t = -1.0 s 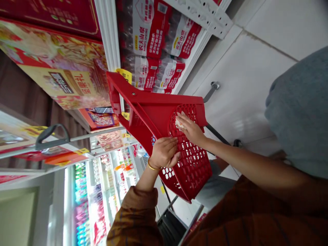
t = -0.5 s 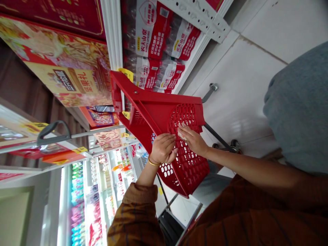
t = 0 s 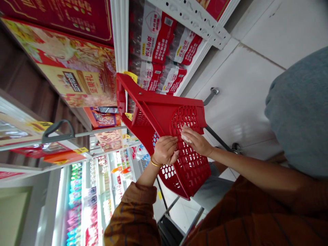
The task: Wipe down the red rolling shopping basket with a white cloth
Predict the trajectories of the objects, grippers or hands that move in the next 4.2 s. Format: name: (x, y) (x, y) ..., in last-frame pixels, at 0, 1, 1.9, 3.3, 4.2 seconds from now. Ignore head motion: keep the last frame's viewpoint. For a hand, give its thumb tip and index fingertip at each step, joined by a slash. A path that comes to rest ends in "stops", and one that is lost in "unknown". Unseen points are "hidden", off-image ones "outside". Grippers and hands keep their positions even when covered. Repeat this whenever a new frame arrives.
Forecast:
white cloth: (184, 135) (177, 135) (177, 113) (182, 117) (187, 110)
left hand: (178, 152)/(180, 147) (179, 153)/(179, 146) (176, 135)/(179, 130) (185, 137)/(180, 121) (185, 138)/(183, 124)
right hand: (186, 140)/(180, 131) (181, 144)/(172, 137) (176, 117)/(173, 106) (184, 121)/(178, 112) (184, 115)/(183, 104)

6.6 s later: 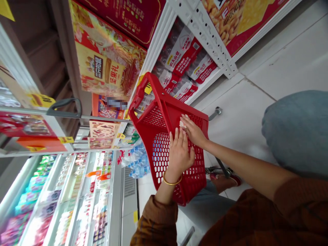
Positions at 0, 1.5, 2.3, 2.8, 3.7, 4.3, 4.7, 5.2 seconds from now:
red rolling shopping basket: (172, 135) (174, 144) (170, 146) (170, 145) (171, 149) (166, 153) (163, 156) (161, 156)
white cloth: (182, 125) (180, 120) (185, 139) (184, 141) (189, 162) (186, 174) (187, 185) (189, 190)
left hand: (191, 147)/(186, 131) (194, 144)/(179, 122) (191, 148)/(174, 127) (190, 164)/(178, 145) (194, 175)/(180, 153) (189, 197)/(184, 175) (177, 197)/(183, 174) (178, 207)/(187, 187)
right hand: (183, 125)/(179, 116) (182, 125)/(179, 113) (187, 145)/(180, 134) (186, 147)/(180, 135) (194, 168)/(185, 157) (190, 177)/(182, 167) (192, 188)/(181, 181) (195, 195)/(184, 184)

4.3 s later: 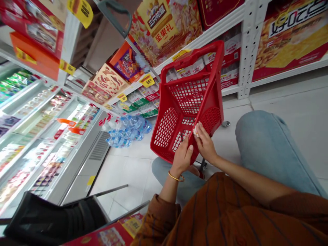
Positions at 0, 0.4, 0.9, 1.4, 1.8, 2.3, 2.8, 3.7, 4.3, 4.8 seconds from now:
red rolling shopping basket: (188, 111) (186, 111) (184, 111) (180, 112) (178, 113) (176, 113) (178, 109) (193, 102) (195, 104) (201, 102)
white cloth: (196, 131) (192, 139) (191, 144) (187, 151) (185, 159) (181, 157) (189, 152) (192, 145) (188, 148) (187, 145)
left hand: (192, 146)/(190, 134) (184, 142)/(190, 133) (181, 149)/(187, 144) (179, 162)/(186, 149) (181, 167)/(186, 149) (182, 168)/(189, 152) (189, 158)/(192, 154) (195, 153)/(193, 146) (188, 157)/(189, 142) (192, 149)/(191, 145)
right hand: (196, 136)/(197, 124) (193, 145)/(191, 133) (192, 150)/(191, 137) (189, 156)/(187, 144) (189, 165)/(183, 154) (189, 163)/(179, 159) (194, 152)/(184, 152) (199, 143)/(189, 142) (193, 156)/(182, 143) (192, 147)/(183, 146)

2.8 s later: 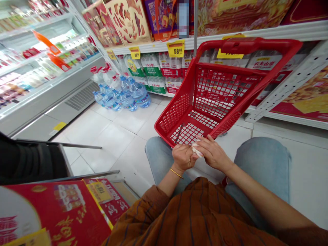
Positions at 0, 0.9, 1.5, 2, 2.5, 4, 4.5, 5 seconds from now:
red rolling shopping basket: (209, 100) (234, 100) (241, 104) (244, 105) (245, 104) (247, 102) stops
white cloth: (197, 150) (205, 145) (200, 146) (200, 142) (204, 140) (206, 135) (216, 134) (210, 130)
left hand: (197, 156)/(196, 153) (206, 155)/(201, 145) (201, 156)/(202, 140) (204, 149)/(201, 143) (204, 150)/(201, 138) (204, 144)/(203, 134) (201, 139)/(202, 134) (200, 138)/(202, 136)
right hand: (201, 152)/(192, 148) (213, 147)/(203, 141) (201, 155)/(197, 138) (204, 147)/(196, 141) (213, 143)/(204, 138) (209, 141)/(200, 136) (219, 136)/(211, 130) (208, 138)/(206, 133)

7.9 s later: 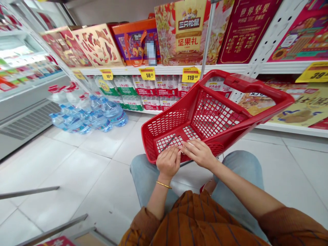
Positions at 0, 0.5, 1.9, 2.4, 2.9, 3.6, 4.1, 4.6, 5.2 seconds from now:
red rolling shopping basket: (199, 122) (197, 121) (193, 124) (192, 124) (191, 124) (191, 125) (192, 124) (192, 125) (189, 125)
white cloth: (183, 148) (192, 141) (194, 142) (186, 144) (193, 141) (191, 139) (196, 141) (207, 137) (202, 138)
left hand: (179, 153)/(181, 147) (177, 152)/(178, 147) (183, 149)/(185, 144) (182, 149)/(184, 144) (180, 149)/(183, 145) (182, 147)/(182, 137) (192, 150)/(194, 139) stops
right hand: (187, 153)/(179, 148) (196, 146)/(189, 144) (198, 145)/(191, 142) (190, 149)/(184, 146) (197, 144)/(190, 142) (195, 144)/(187, 139) (202, 144)/(195, 140) (211, 143)/(203, 139) (205, 143)/(199, 141)

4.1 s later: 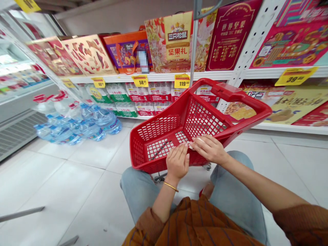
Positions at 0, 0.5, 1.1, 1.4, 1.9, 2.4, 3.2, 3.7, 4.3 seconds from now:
red rolling shopping basket: (186, 128) (185, 130) (183, 130) (182, 131) (184, 131) (183, 130) (182, 130) stops
white cloth: (191, 145) (201, 141) (196, 142) (203, 139) (198, 141) (200, 141) (200, 141) (208, 139) (205, 138)
left hand: (187, 155)/(188, 143) (187, 154)/(189, 145) (187, 155)/(189, 145) (184, 154)/(187, 145) (181, 153)/(182, 145) (196, 154)/(194, 141) (195, 154)/(194, 141) (193, 154)/(193, 141) (191, 154)/(192, 141)
right hand: (197, 148)/(190, 145) (205, 146)/(197, 143) (200, 147)/(194, 145) (207, 143)/(200, 140) (202, 147)/(196, 142) (205, 148)/(196, 143) (205, 149)/(198, 143) (208, 144)/(202, 141) (203, 144)/(199, 140)

